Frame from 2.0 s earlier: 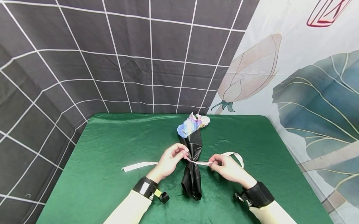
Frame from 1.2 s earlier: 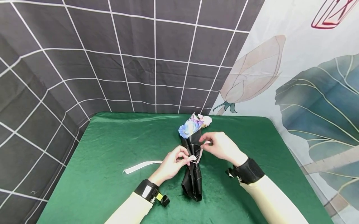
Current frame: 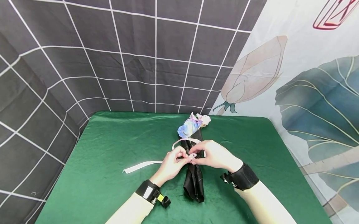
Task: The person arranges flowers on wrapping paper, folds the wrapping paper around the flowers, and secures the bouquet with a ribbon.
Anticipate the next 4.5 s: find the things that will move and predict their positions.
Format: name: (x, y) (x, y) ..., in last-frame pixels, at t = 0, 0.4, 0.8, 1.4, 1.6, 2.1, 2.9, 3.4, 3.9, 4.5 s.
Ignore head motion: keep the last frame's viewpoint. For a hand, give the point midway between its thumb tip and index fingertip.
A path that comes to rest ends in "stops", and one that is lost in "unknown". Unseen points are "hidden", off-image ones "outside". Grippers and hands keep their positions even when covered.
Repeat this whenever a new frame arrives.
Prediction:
left hand: (190, 160) (191, 160) (182, 150) (181, 150) (186, 151) (188, 149) (186, 160) (191, 153) (190, 157) (189, 157)
right hand: (192, 159) (193, 159) (194, 157) (194, 158) (194, 156) (194, 156) (194, 156) (193, 156) (191, 156) (185, 174)

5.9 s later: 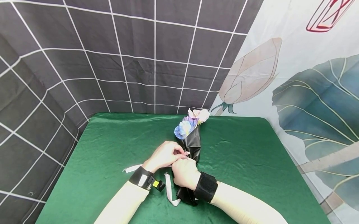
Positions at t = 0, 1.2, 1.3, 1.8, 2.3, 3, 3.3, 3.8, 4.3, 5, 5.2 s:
pale pink ribbon: (185, 159) (179, 165) (180, 165) (184, 159) (189, 160) (190, 162) (190, 162) (191, 162) (190, 161) (192, 158) (193, 158)
left hand: (187, 157) (182, 155) (182, 155) (186, 153) (189, 152) (193, 154) (193, 154) (193, 154) (194, 155) (195, 156) (196, 157)
right hand: (180, 177) (173, 162) (173, 162) (190, 160) (203, 163) (198, 167) (198, 169) (200, 167) (198, 164) (198, 161) (199, 161)

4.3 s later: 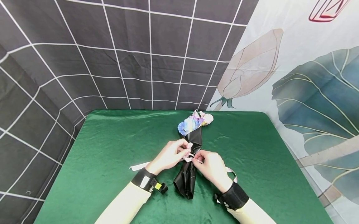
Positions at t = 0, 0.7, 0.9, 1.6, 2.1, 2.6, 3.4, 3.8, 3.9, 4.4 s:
right hand: (197, 161) (197, 158) (198, 158) (198, 161) (195, 152) (195, 156) (196, 157) (202, 154) stops

